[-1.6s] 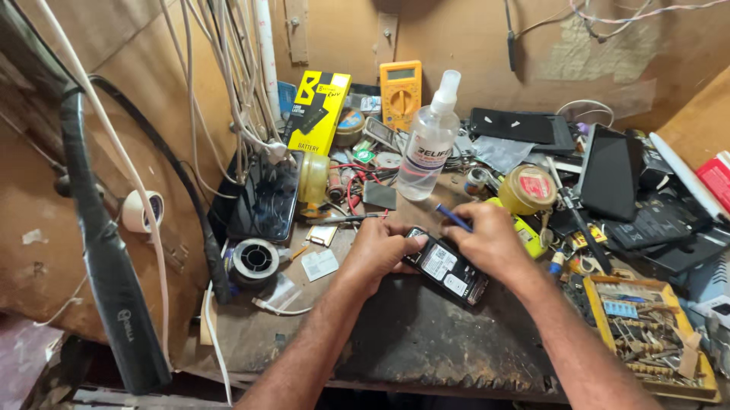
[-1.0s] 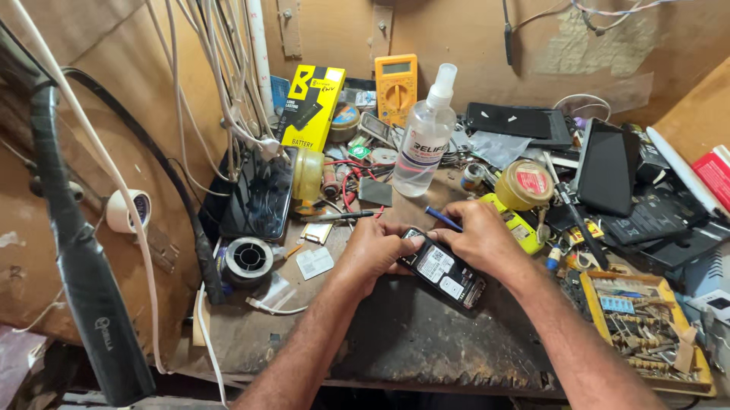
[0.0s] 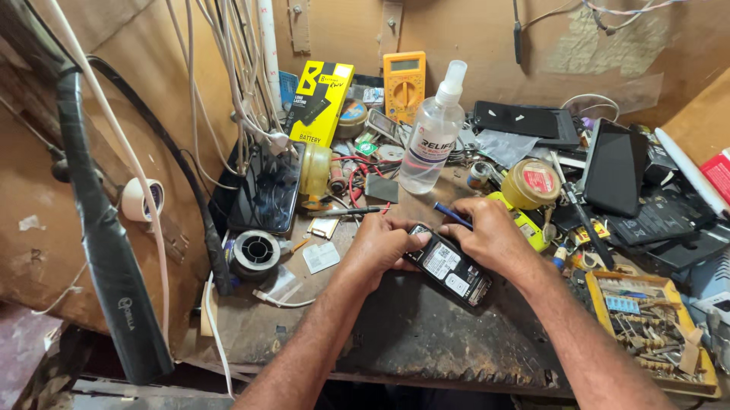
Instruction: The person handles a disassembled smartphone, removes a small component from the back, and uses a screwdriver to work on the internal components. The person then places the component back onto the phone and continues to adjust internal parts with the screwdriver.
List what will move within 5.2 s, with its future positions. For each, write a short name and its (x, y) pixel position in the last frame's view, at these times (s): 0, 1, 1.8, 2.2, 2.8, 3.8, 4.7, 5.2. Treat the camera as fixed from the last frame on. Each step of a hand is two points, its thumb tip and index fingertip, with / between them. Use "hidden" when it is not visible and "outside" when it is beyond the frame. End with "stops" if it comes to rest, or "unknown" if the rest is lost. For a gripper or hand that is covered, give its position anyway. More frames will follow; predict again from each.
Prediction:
blue precision screwdriver: (454, 216) (438, 203) (471, 193) (459, 199) (454, 200) (454, 200) (445, 200) (441, 195)
right hand: (446, 228)/(454, 222) (427, 214)/(426, 213) (459, 195)/(454, 184) (455, 199)/(472, 173) (449, 200)/(464, 176) (449, 200)/(464, 176) (438, 197)/(453, 181) (432, 194)/(447, 176)

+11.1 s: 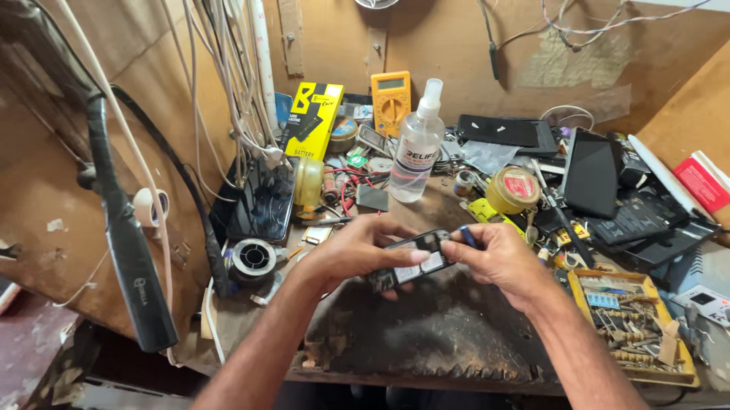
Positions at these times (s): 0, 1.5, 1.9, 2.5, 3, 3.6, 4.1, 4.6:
black phone with open back: (413, 261) (407, 274) (409, 281) (410, 285) (411, 287) (408, 280) stops
blue precision screwdriver: (468, 237) (507, 256) (473, 226) (447, 230) (451, 227) (480, 210) (465, 222) (461, 222)
left hand: (417, 252)/(420, 242) (433, 244)/(428, 237) (431, 253)/(427, 247) (433, 256)/(431, 248) (435, 256)/(430, 249) (429, 251)/(423, 244) stops
right hand: (446, 247)/(445, 250) (501, 263)/(513, 259) (459, 232)/(460, 239) (434, 236)/(433, 241) (434, 237)/(435, 242) (474, 208)/(471, 202) (466, 219)/(477, 196) (462, 219)/(472, 197)

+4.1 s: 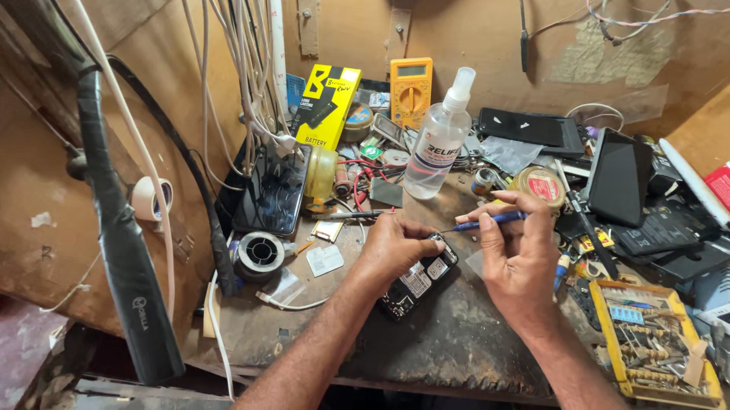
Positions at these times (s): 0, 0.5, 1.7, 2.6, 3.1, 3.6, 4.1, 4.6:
blue precision screwdriver: (484, 222) (480, 223) (466, 215) (460, 207) (459, 214) (450, 218) (452, 221) (458, 220)
right hand: (485, 219)/(499, 196) (481, 219)/(493, 197) (464, 211)/(472, 202) (448, 205)/(467, 192) (461, 210)/(479, 196) (447, 214)/(456, 191) (453, 216)/(474, 207) (460, 220)/(485, 211)

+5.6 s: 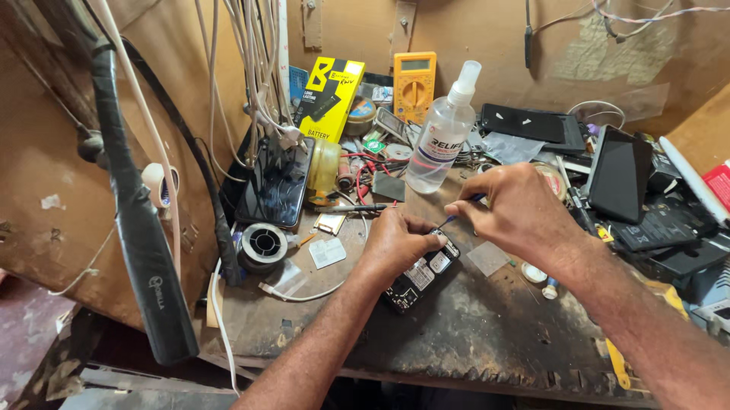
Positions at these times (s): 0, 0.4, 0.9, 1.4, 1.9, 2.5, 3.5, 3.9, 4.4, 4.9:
black phone with open back: (420, 272) (418, 272) (415, 259) (447, 267) (451, 269) (454, 271) (457, 266) stops
blue precision screwdriver: (465, 206) (466, 207) (568, 183) (572, 270) (526, 260) (540, 258) (467, 216) (448, 217) stops
left hand: (442, 243)/(437, 234) (438, 243)/(432, 234) (446, 232)/(422, 219) (429, 236)/(430, 239) (429, 241)/(430, 241) (433, 243)/(434, 241) stops
right hand: (456, 210)/(463, 204) (463, 208)/(469, 196) (583, 182)/(603, 158) (547, 225)/(536, 237) (499, 272)/(521, 273) (515, 267)/(529, 268) (455, 223)/(461, 223) (437, 225)/(443, 221) (439, 227)/(444, 227) (436, 224)/(441, 230)

